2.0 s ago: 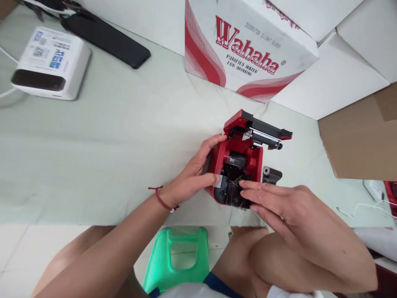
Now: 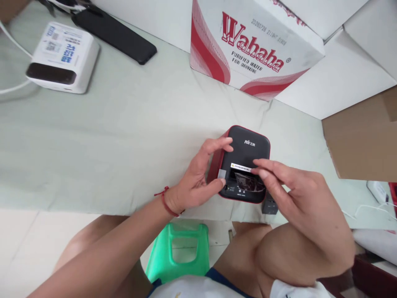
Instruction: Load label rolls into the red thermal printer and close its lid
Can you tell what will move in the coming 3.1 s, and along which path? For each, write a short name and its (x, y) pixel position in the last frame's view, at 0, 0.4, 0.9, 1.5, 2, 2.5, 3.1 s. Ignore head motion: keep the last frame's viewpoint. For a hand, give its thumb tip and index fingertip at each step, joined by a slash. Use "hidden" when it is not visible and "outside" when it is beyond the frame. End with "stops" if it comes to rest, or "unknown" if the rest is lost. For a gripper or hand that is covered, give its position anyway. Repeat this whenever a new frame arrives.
black label roll with white core: hidden hidden hidden (242, 158) (248, 163) (268, 164) (263, 170)
left hand: (228, 184)/(234, 142) (228, 179)/(223, 131) (225, 177)/(215, 123) (228, 178)/(225, 139) (226, 177)/(223, 140) (225, 174)/(223, 140) (225, 174)/(224, 139)
right hand: (265, 171)/(250, 165) (253, 191)/(234, 194) (252, 194)/(237, 201) (245, 158)/(237, 152) (254, 169)/(245, 159) (273, 165)/(265, 160) (277, 179)/(266, 173)

